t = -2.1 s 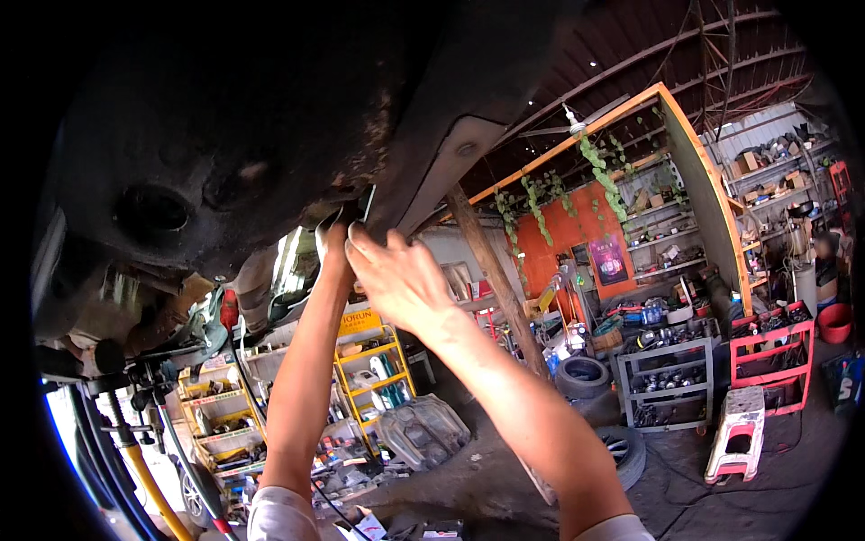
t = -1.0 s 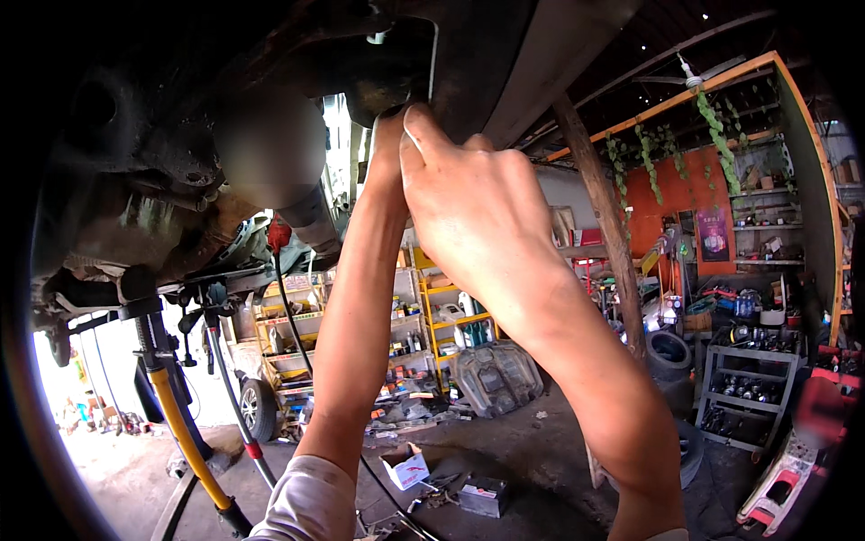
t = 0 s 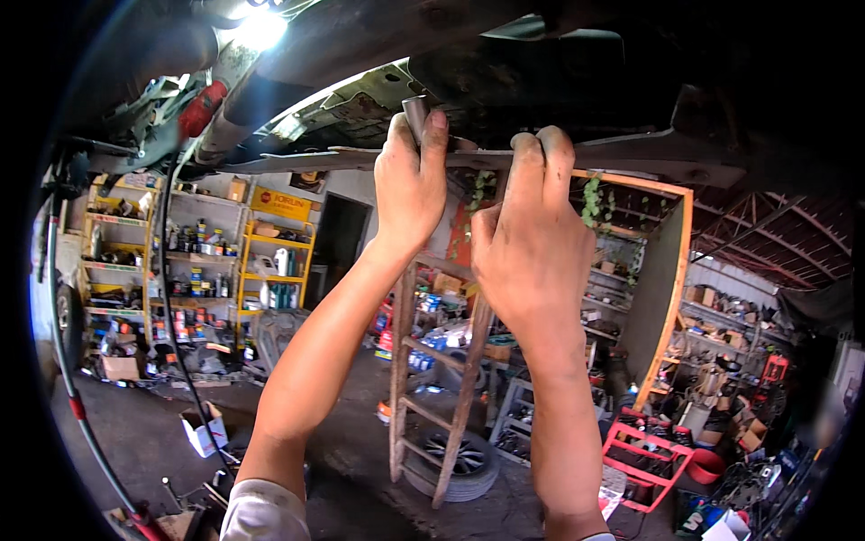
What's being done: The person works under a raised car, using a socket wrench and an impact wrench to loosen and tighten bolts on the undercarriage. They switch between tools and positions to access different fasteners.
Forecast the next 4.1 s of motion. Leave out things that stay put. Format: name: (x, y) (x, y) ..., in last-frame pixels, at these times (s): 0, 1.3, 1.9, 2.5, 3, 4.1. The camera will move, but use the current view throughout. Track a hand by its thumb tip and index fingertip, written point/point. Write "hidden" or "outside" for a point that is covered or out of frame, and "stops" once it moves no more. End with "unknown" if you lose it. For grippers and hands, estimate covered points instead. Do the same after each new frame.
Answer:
deep steel socket: (415, 115) (430, 136) (425, 138) (423, 137) (422, 135) (421, 148)
left hand: (437, 112)/(432, 132) (438, 139)/(430, 151) (437, 142)/(424, 151) (432, 141)/(427, 144) (436, 142)/(436, 148) (430, 132)/(432, 146)
right hand: (499, 207)/(524, 144) (516, 192)/(525, 141) (513, 191)/(520, 144) (517, 192)/(519, 146) (513, 196)/(517, 143) (647, 227)/(660, 151)

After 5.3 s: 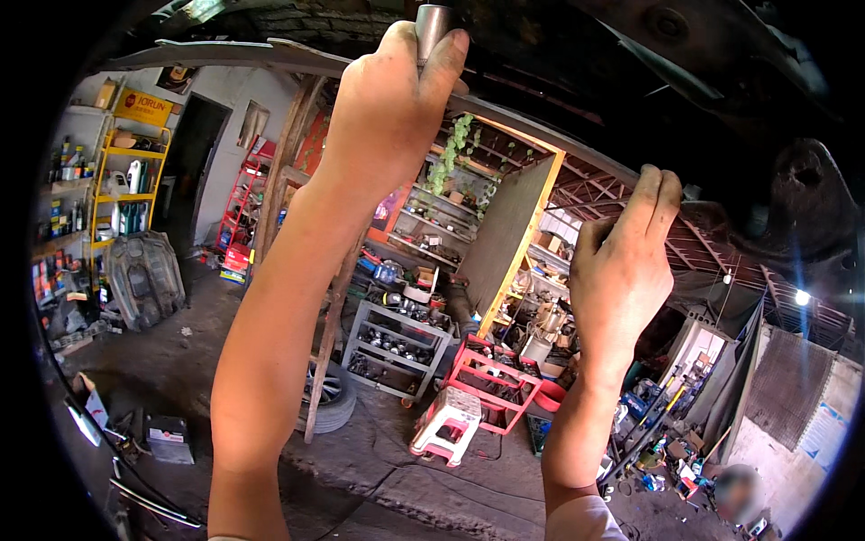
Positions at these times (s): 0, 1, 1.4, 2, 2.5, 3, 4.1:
deep steel socket: (431, 30) (430, 34) (419, 42) (403, 41) (411, 44) stops
left hand: (472, 41)/(426, 66) (467, 40)/(425, 66) (459, 52)/(421, 72) stops
right hand: (606, 220)/(657, 167) (610, 212)/(657, 161) (609, 212)/(657, 159) (608, 194)/(647, 147) (620, 202)/(653, 150) (616, 196)/(653, 147) (621, 194)/(653, 148)

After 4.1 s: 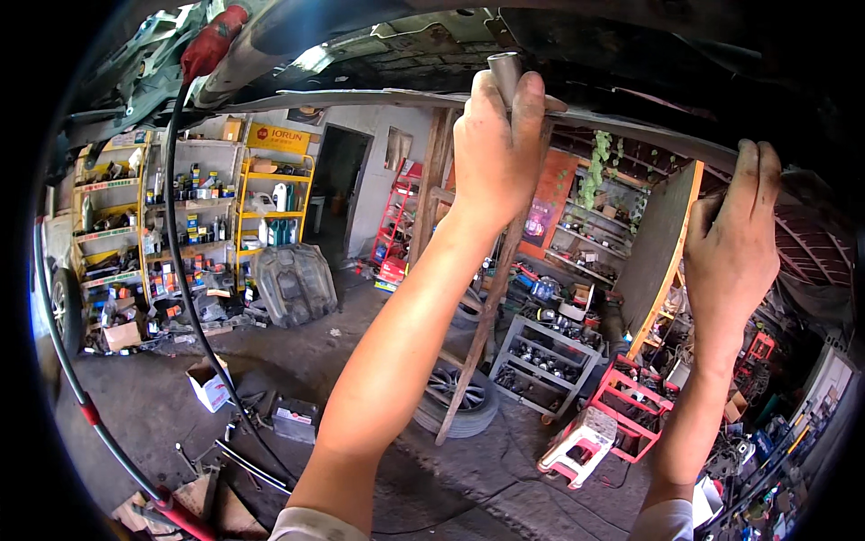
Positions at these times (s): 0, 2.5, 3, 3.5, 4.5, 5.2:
deep steel socket: (506, 74) (503, 57) (500, 49) (499, 51) hidden hidden
left hand: (538, 79)/(519, 95) (531, 53)/(509, 78) (532, 51)/(509, 75) (534, 50)/(508, 74) (556, 54)/(557, 70) (558, 53)/(550, 62)
right hand: (729, 196)/(747, 139) (687, 175)/(719, 134) (721, 177)/(738, 126) (713, 159)/(738, 131) (558, 173)/(594, 118) (564, 167)/(591, 114)

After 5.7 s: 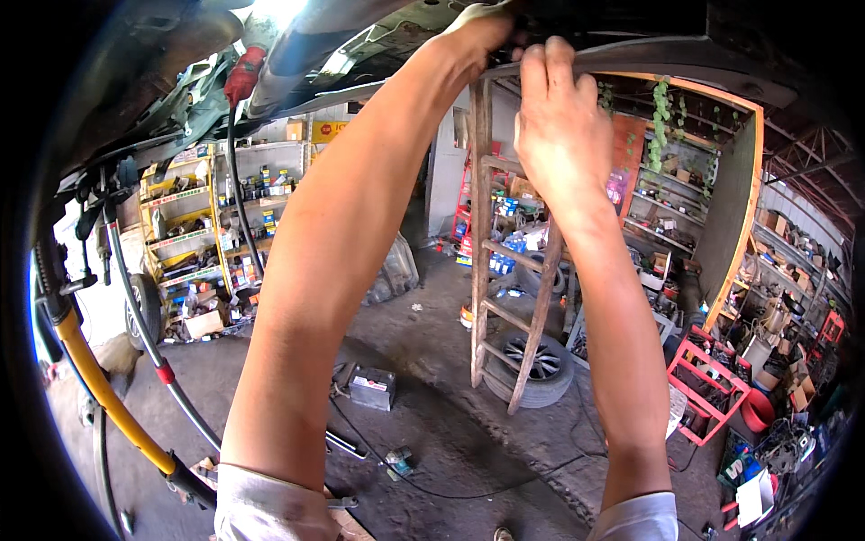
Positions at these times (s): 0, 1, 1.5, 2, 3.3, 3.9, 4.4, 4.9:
left hand: outside/(535, 18) (451, 7)/(473, 10) unknown
right hand: (538, 102)/(539, 53) (525, 83)/(524, 41) unknown

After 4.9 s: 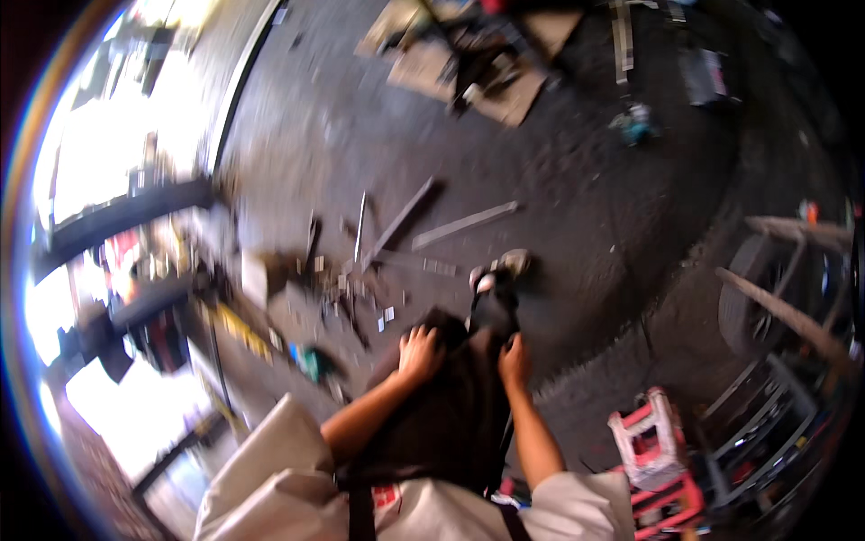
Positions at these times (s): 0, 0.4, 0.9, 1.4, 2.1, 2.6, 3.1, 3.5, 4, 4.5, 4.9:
L-shaped socket wrench with extension bar: (399, 258) (399, 258) (399, 258) (399, 258) (377, 264) (385, 316) (394, 428) hidden hidden hidden hidden
left hand: (441, 347)/(434, 334) (455, 405)/(449, 397) (455, 432)/(452, 426) (419, 367)/(408, 361) (399, 359)/(396, 357) (350, 288)/(370, 285) (330, 356)/(362, 344) unknown
right hand: (504, 345)/(513, 339) (516, 357)/(518, 353) (479, 368)/(480, 361) (459, 298)/(463, 294) (414, 280)/(422, 278) (471, 393)/(492, 392) (554, 525)/(566, 539) unknown

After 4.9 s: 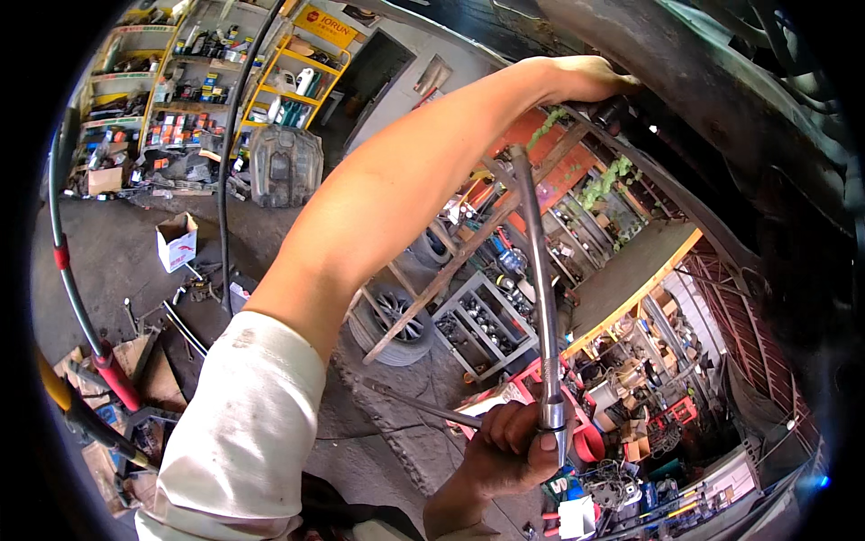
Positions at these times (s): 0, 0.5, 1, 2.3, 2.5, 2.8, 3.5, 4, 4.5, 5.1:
deep steel socket: (619, 92) (619, 84) (626, 88) (625, 85) (620, 90) (608, 76) (601, 60) (593, 58) (632, 97) (721, 236)
L-shaped socket wrench with extension bar: (551, 379) (606, 338) (631, 359) (544, 271) (489, 259) (494, 233) (488, 298) (490, 306) (542, 442) outside
left hand: (639, 94)/(639, 100) (629, 93)/(621, 109) (631, 100)/(619, 118) (627, 95)/(612, 109) (537, 165)/(524, 130) (469, 248)/(461, 222) (465, 239)/(441, 238) (457, 230)/(433, 229) (466, 238)/(441, 224) (453, 234)/(426, 194)
right hand: (564, 439)/(543, 392) (582, 400)/(584, 349) (453, 345)/(526, 331) (423, 248)/(475, 248) (434, 254)/(465, 252) (469, 264)/(476, 250) (521, 303)/(531, 305) (525, 297)/(532, 301) (604, 445)/(609, 435) outside

